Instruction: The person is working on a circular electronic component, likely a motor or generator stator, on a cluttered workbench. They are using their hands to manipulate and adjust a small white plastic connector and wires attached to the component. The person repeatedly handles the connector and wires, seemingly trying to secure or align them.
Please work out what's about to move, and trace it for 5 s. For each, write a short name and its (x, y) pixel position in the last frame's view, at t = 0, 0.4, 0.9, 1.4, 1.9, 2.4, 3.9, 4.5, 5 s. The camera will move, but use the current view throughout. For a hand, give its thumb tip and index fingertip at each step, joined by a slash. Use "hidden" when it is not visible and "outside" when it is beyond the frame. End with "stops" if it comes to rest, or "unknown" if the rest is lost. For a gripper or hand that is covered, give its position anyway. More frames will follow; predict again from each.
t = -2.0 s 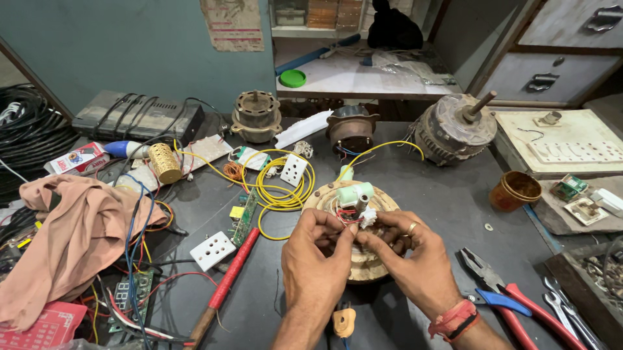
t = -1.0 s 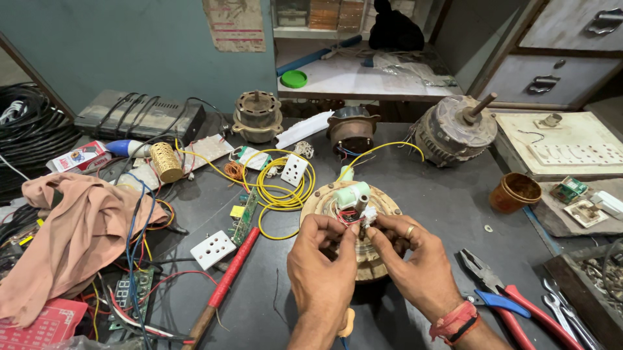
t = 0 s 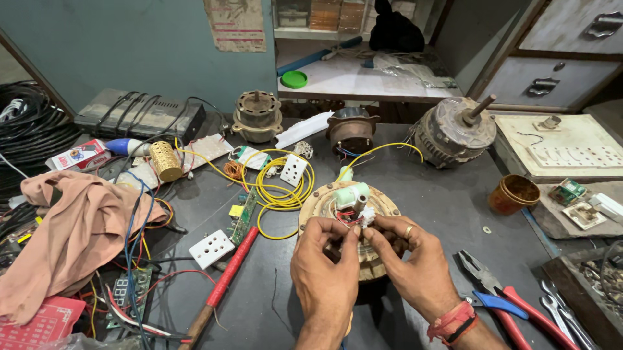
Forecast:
round beige fan motor with green capacitor and white connector: (350, 230) (351, 230) (351, 231) (351, 230) (352, 231) (351, 230) (353, 227) (351, 216) (351, 217)
left hand: (355, 231)/(343, 233) (355, 233)/(343, 236) (354, 232)/(340, 235) (352, 230)/(336, 233) (348, 231)/(335, 225) (349, 231)/(335, 224) (362, 249)/(326, 199) (368, 241)/(331, 179) (360, 231)/(327, 191)
right hand: (370, 237)/(374, 224) (371, 237)/(373, 221) (369, 238)/(373, 223) (369, 237)/(371, 222) (371, 234)/(370, 225) (372, 230)/(371, 223) (358, 193)/(361, 194) (362, 175)/(363, 181) (358, 179)/(360, 187)

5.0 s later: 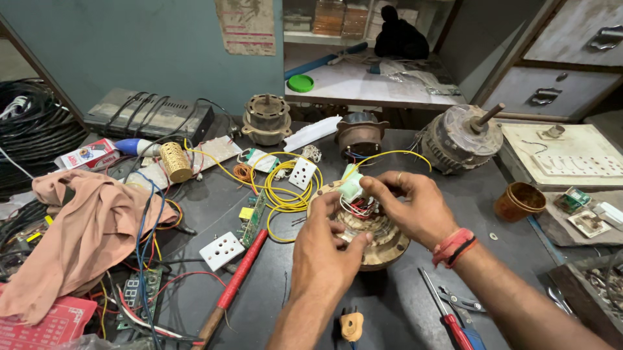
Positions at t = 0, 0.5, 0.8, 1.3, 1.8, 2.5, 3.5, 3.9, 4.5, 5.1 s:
round beige fan motor with green capacitor and white connector: (359, 222) (356, 226) (357, 226) (357, 227) (356, 228) (402, 313) (408, 305) (402, 303) (399, 296) (398, 295)
left hand: (369, 236)/(336, 196) (361, 229)/(333, 200) (364, 227)/(335, 199) (353, 231)/(335, 198) (326, 224)/(301, 202) (378, 308)/(323, 296) (406, 272)/(344, 260) (398, 267)/(349, 259) (403, 262)/(337, 257) (404, 265)/(342, 255)
right hand: (366, 184)/(368, 193) (370, 201)/(366, 204) (382, 227)/(375, 201) (372, 232)/(373, 205) (399, 217)/(392, 215) (443, 284)/(421, 283) (434, 262)/(410, 272) (433, 266)/(414, 265) (428, 265)/(415, 262) (431, 257)/(411, 264)

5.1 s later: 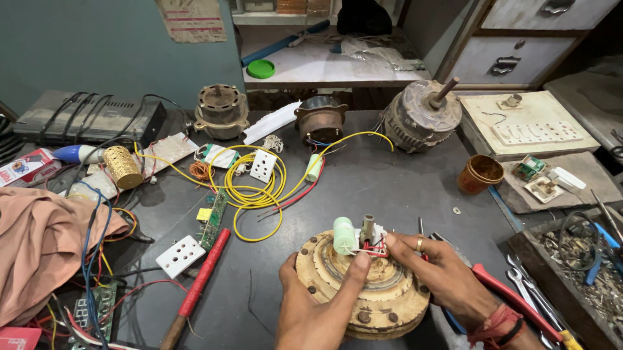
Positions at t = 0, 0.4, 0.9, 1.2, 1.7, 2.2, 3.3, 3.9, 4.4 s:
round beige fan motor with green capacitor and white connector: (363, 283) (360, 282) (357, 276) (352, 270) (347, 269) (345, 267) (342, 274) (337, 272) (336, 272)
left hand: (364, 254)/(307, 248) (351, 252)/(308, 246) (352, 249)/(302, 241) (350, 261)/(282, 255) (351, 265)/(284, 236) (359, 291)/(277, 234) (353, 313)/(300, 224) (348, 280)/(329, 278) (343, 271)/(328, 273)
right hand: (393, 242)/(377, 249) (388, 245)/(377, 244) (388, 246)/(380, 239) (379, 244)/(373, 227) (376, 244)/(379, 231) (375, 247)/(374, 233) (369, 269)/(363, 245) (363, 268)/(364, 250) (362, 267)/(363, 250)

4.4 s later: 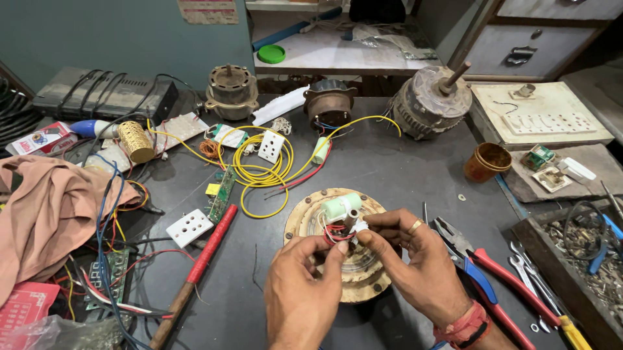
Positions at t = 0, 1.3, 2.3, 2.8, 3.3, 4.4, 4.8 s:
left hand: (346, 243)/(331, 245) (342, 243)/(332, 242) (330, 286)/(294, 219) (333, 288)/(300, 223) (338, 286)/(291, 216) stops
right hand: (365, 240)/(366, 225) (361, 246)/(363, 223) (355, 226)/(344, 205) (349, 230)/(344, 202) (356, 222)/(354, 209) stops

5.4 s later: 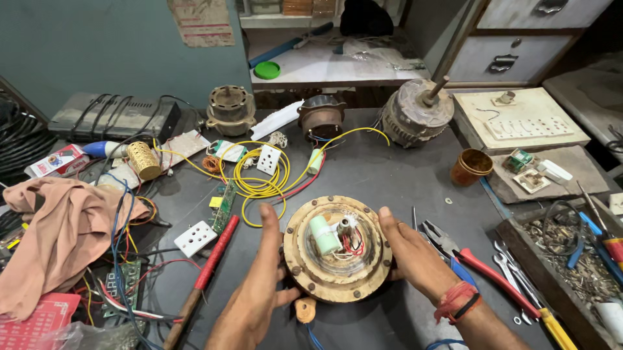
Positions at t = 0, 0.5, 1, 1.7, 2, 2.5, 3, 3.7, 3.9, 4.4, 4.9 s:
left hand: (261, 212)/(284, 228) (257, 210)/(291, 234) (258, 213)/(283, 232) (250, 217)/(279, 233) (246, 209)/(292, 218) (244, 207)/(283, 224) (242, 203)/(299, 221) (232, 204)/(288, 225) (233, 204)/(289, 222) (237, 203)/(297, 222) (244, 208)/(286, 225)
right hand: (385, 212)/(373, 234) (382, 216)/(374, 232) (381, 216)/(375, 227) (383, 219)/(375, 238) (380, 224)/(373, 213) (374, 214)/(364, 194) (330, 221)/(352, 204) (430, 199)/(453, 241) (430, 208)/(443, 242) (353, 236)/(334, 204) (329, 217)/(365, 213)

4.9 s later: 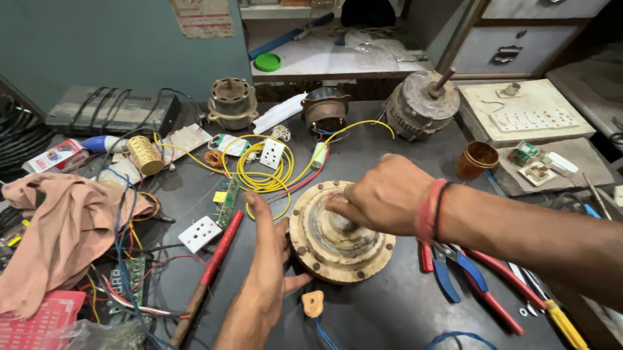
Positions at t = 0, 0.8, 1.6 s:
left hand: (249, 203)/(289, 220) (245, 205)/(300, 216) (239, 202)/(295, 220)
right hand: (334, 211)/(370, 208) (501, 166)/(484, 177) (389, 223)/(379, 220)

